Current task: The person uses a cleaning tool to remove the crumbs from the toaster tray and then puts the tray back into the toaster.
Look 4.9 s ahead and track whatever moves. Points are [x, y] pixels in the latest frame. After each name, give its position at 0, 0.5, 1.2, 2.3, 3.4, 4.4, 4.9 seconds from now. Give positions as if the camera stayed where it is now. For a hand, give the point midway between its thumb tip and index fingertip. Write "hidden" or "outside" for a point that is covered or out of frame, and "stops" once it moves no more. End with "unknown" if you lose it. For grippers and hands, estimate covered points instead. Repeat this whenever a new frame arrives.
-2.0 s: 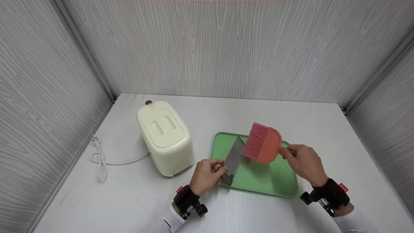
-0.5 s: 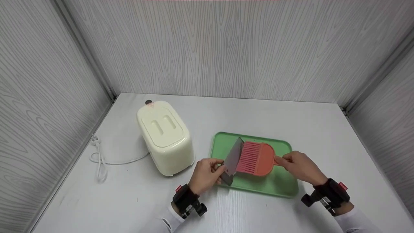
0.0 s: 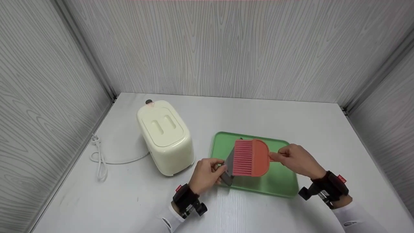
orange hand brush with pink bristles: [256, 158] [251, 159] [262, 150] [259, 152] [261, 146] [273, 146] [264, 152]
right hand: [276, 155] [270, 154] [278, 149] [279, 153] [278, 151] [290, 151] [280, 155]

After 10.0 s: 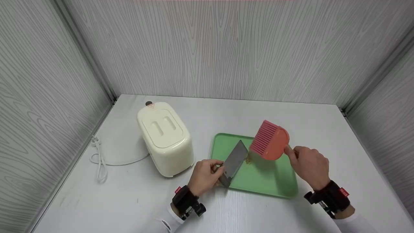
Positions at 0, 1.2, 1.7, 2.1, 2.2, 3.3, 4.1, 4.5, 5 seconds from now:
orange hand brush with pink bristles: [273, 142] [282, 147] [299, 137] [307, 137] [307, 137] [306, 143] stops
right hand: [288, 154] [295, 159] [309, 148] [315, 147] [315, 148] [314, 153] [311, 158] [311, 156] [295, 149]

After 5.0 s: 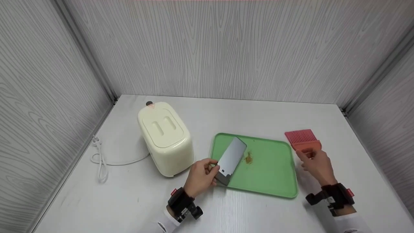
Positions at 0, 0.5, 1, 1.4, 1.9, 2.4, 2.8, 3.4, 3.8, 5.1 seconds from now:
metal toaster crumb tray: [231, 160] [231, 158] [231, 156] [232, 156] [232, 156] [231, 156] [232, 157] [228, 156] [229, 159] [211, 185]
left hand: [217, 162] [218, 162] [218, 162] [220, 163] [222, 165] [224, 169] [226, 173] [227, 172] [226, 170] [184, 156]
right hand: [295, 148] [262, 159] [241, 168] [232, 169] [230, 168] [234, 168] [238, 168] [238, 168] [238, 169] [223, 193]

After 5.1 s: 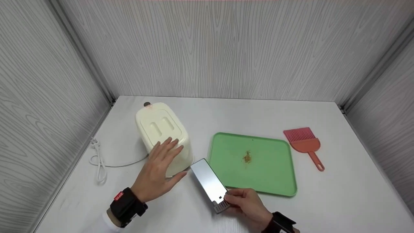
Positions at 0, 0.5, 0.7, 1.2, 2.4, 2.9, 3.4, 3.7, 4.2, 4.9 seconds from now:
metal toaster crumb tray: [210, 184] [202, 191] [198, 193] [195, 193] [191, 188] [188, 184] [185, 181] [185, 178] [184, 177] [183, 175]
left hand: [182, 156] [175, 156] [175, 157] [171, 154] [168, 151] [168, 151] unknown
right hand: [222, 192] [214, 199] [210, 200] [206, 200] [199, 195] [196, 190] [191, 185] [191, 182] [188, 176] [184, 174]

